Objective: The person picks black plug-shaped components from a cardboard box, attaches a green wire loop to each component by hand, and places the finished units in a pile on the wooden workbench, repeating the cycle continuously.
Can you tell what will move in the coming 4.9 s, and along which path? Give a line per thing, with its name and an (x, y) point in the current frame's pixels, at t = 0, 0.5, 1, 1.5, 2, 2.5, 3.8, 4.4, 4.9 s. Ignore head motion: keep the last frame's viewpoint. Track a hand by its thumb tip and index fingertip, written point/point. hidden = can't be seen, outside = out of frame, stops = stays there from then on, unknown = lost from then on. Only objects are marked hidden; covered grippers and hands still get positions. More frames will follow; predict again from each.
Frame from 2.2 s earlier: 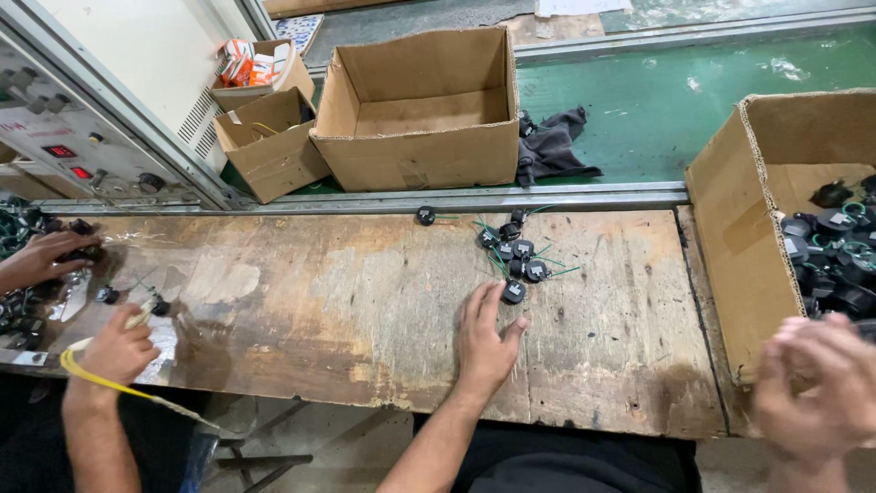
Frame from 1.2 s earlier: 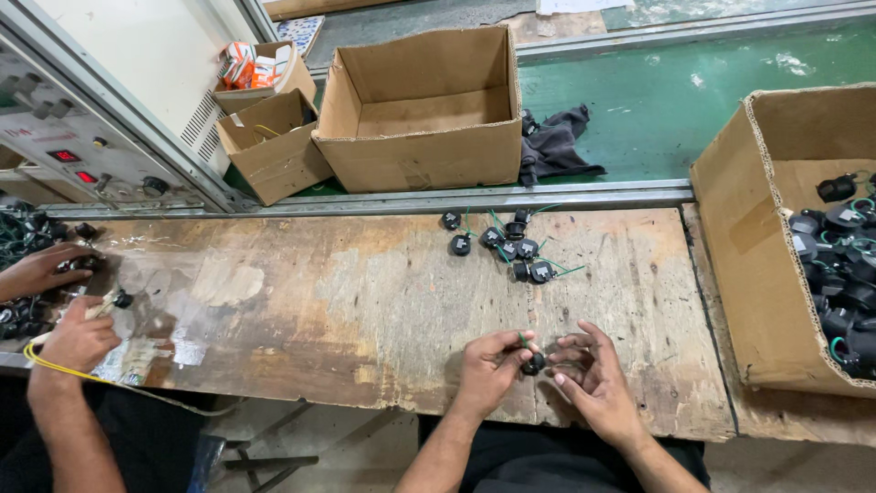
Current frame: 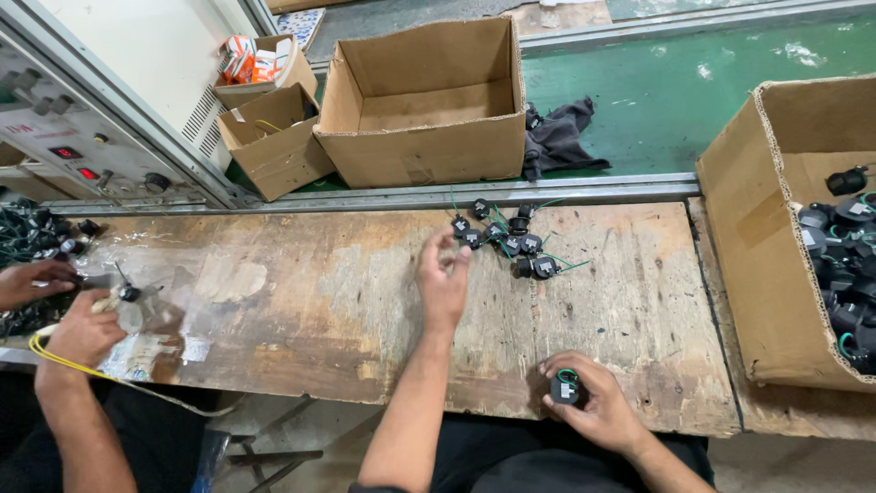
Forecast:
black round component with green wire: (471, 240) (489, 286) (484, 292) (555, 381) (551, 389) (559, 391) hidden hidden hidden
black round component with green wire: hidden (509, 295) (507, 299) (507, 299) (507, 299) (508, 301) (584, 399) (595, 386) (584, 399)
black round component with green wire: hidden (491, 237) (491, 237) (491, 237) (491, 237) (491, 237) (499, 238) (573, 366) (561, 379)
bunch of black components with green wire loops: hidden hidden hidden (559, 384) (557, 389) (560, 392) (582, 395) (585, 376) (575, 389)
left hand: (467, 249)/(454, 230) (498, 315)/(489, 294) (501, 307)/(465, 258) (546, 361)/(547, 350) (554, 381)/(541, 371) (499, 291)/(492, 271) (499, 258)/(508, 249) (570, 342)/(568, 332) (562, 375)/(548, 362)
right hand: (550, 403)/(551, 376) (559, 391)/(545, 366) (553, 387)/(543, 368) (546, 394)/(546, 361) (543, 398)/(547, 376) (551, 401)/(541, 374) (547, 404)/(563, 387) (559, 384)/(568, 343) (551, 397)/(558, 368)

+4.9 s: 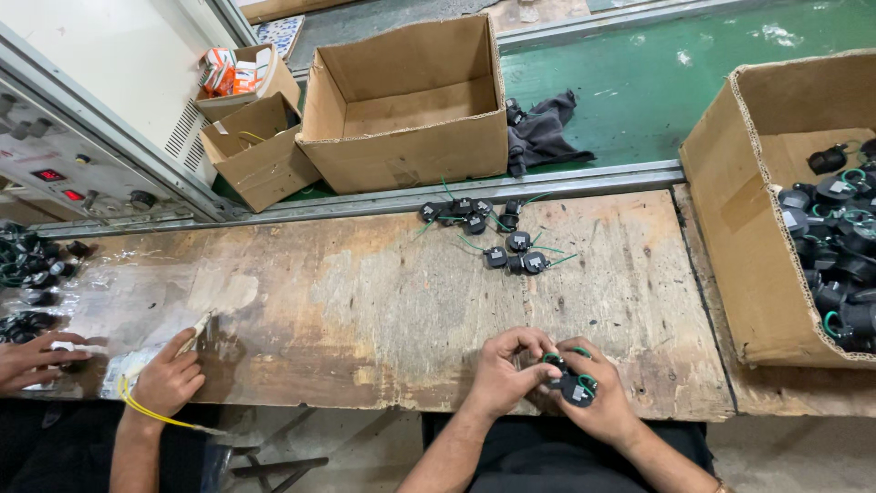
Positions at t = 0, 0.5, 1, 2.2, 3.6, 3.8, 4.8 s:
black round component with green wire: (557, 373) (599, 351) hidden hidden hidden hidden hidden
black round component with green wire: (495, 257) (495, 257) (526, 300) (590, 352) hidden hidden hidden
black round component with green wire: (516, 264) (516, 264) (516, 264) (516, 264) (516, 264) (516, 264) (537, 337)
bunch of black components with green wire loops: (571, 382) (602, 356) (602, 351) (607, 348) (599, 357) (602, 353) (587, 348)
left hand: (557, 369)/(542, 356) (462, 251)/(439, 237) (510, 292)/(508, 282) (521, 264)/(513, 236) (588, 351)/(563, 346) (589, 349)/(564, 341) (531, 320)/(534, 302)
right hand: (549, 391)/(554, 362) (593, 370)/(583, 340) (604, 360)/(593, 328) (609, 356)/(599, 325) (589, 368)/(596, 335) (593, 365)/(596, 330) (597, 361)/(587, 316)

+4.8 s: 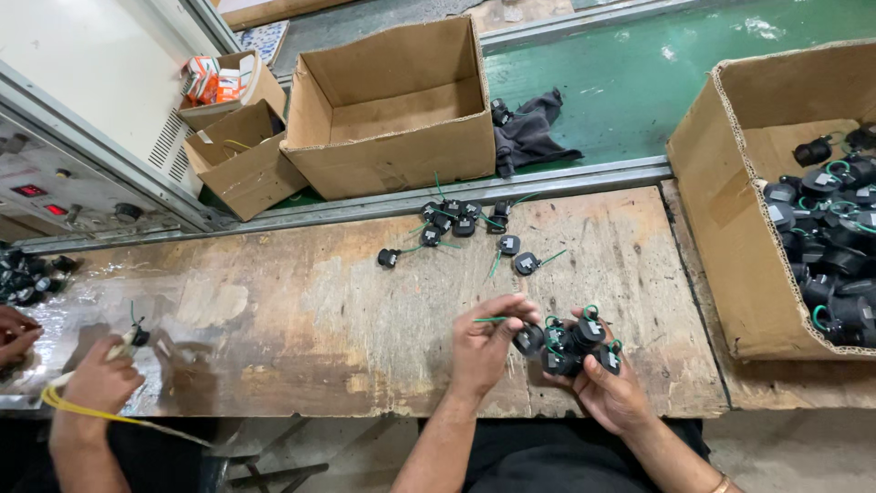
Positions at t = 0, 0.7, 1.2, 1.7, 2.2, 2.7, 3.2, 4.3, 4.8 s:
black round component with green wire: (528, 338) (568, 364) (563, 377) (569, 363) (574, 362) hidden hidden hidden hidden
black round component with green wire: hidden (434, 290) (434, 290) (434, 290) (431, 293) (581, 361) (581, 355) hidden hidden
left hand: (523, 321)/(525, 303) (564, 345)/(566, 334) (572, 360)/(551, 351) (503, 303)/(493, 293) (438, 295)/(436, 285) (572, 337)/(572, 332) (561, 358)/(572, 339) (542, 334)/(533, 325) (455, 305)/(445, 297)
right hand: (590, 360)/(579, 314) (588, 368)/(569, 319) (583, 375)/(570, 324) (588, 371)/(571, 321) (590, 371)/(571, 319) (582, 376)/(575, 312) (574, 374)/(579, 310) (601, 362)/(572, 316) (609, 355)/(579, 314)

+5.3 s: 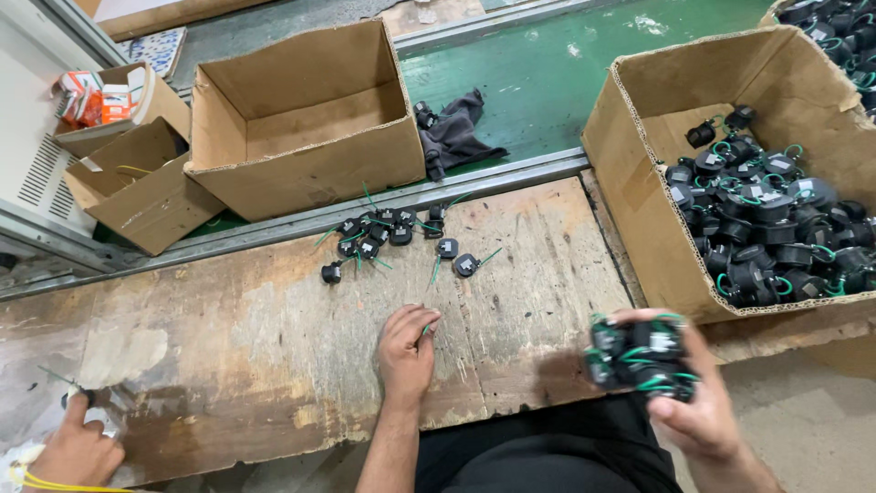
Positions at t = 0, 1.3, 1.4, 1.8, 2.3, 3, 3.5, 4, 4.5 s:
black round component with green wire: hidden (491, 372) (492, 367) (488, 372) (489, 372) (490, 378) (488, 393) (494, 384) hidden
black round component with green wire: hidden hidden hidden hidden hidden (405, 320) (406, 348) (407, 358) (486, 378)
black round component with green wire: hidden hidden hidden hidden hidden (415, 295) (417, 317) stops
left hand: (430, 325)/(435, 315) (483, 349)/(488, 342) (482, 357)/(489, 348) (497, 356)/(477, 350) (328, 221)/(307, 217) (435, 309)/(416, 278) (422, 362)/(390, 337) (426, 364)/(402, 358) (477, 366)/(470, 356)
right hand: (658, 403)/(641, 314) (482, 386)/(483, 377) (484, 379)/(484, 367) (485, 380)/(485, 360) (477, 384)/(476, 363) (482, 391)/(478, 367) (489, 404)/(465, 380) (482, 402)/(468, 368) (490, 394)/(476, 360)

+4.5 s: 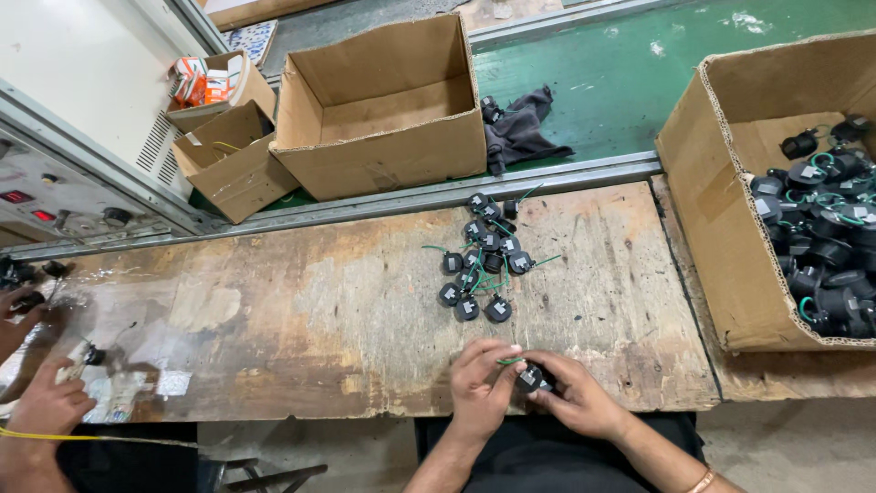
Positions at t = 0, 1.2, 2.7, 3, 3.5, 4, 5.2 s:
black round component with green wire: (467, 308) hidden (540, 375) (531, 385) (565, 394) (566, 388) hidden
black round component with green wire: (449, 294) (449, 294) (449, 294) (449, 294) (442, 318) (541, 371) hidden
bunch of black components with green wire loops: (535, 378) (541, 377) (545, 374) (542, 376) (560, 390) (558, 382) (573, 359)
left hand: (524, 363)/(518, 352) (509, 351)/(494, 303) (532, 380)/(530, 365) (532, 368)/(516, 365) (453, 315)/(441, 289) (547, 368)/(539, 354) (464, 301)/(455, 294)
right hand: (533, 394)/(522, 358) (533, 399)/(532, 367) (534, 395)/(531, 362) (525, 400)/(526, 369) (527, 405)/(540, 389) (529, 401)/(532, 354) (563, 376)/(552, 344)

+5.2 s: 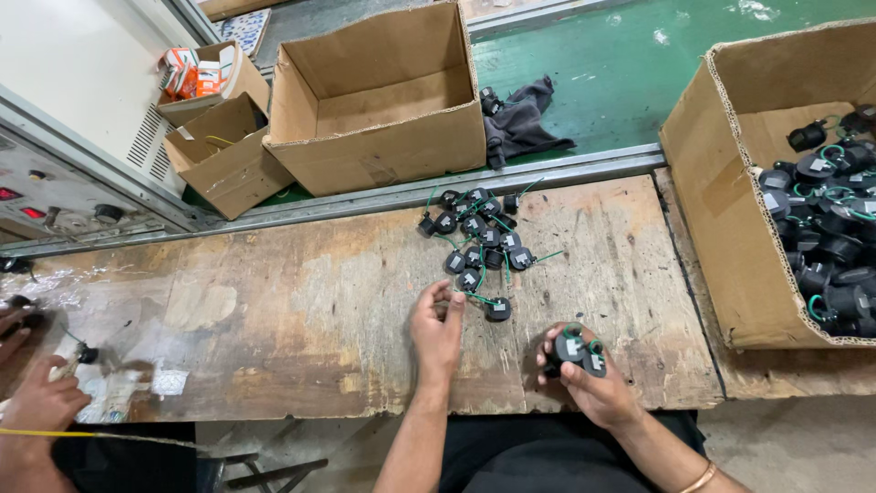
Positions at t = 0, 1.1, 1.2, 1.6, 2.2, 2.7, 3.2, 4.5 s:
black round component with green wire: (497, 310) (552, 372) (548, 378) (546, 377) (552, 361) (560, 353) hidden hidden
black round component with green wire: (468, 281) (468, 281) (468, 281) (468, 281) (468, 281) (463, 295) (553, 367) hidden
black round component with green wire: (474, 257) (474, 257) (474, 257) (474, 257) (474, 257) (474, 257) (474, 257) (520, 355)
bunch of black components with green wire loops: (574, 355) (574, 359) (573, 363) (572, 362) (574, 352) (579, 346) (577, 350) (555, 346)
left hand: (463, 297)/(454, 289) (545, 368)/(529, 360) (547, 366)/(526, 355) (542, 362)/(530, 359) (474, 307)/(478, 290) (455, 302)/(458, 292) (540, 346)/(548, 336) (515, 318)/(513, 310)
right hand: (563, 372)/(552, 339) (566, 373)/(560, 341) (563, 376)/(558, 345) (560, 378)/(554, 345) (571, 362)/(564, 332) (581, 352)/(568, 324) (571, 367)/(569, 326) (572, 364)/(557, 312)

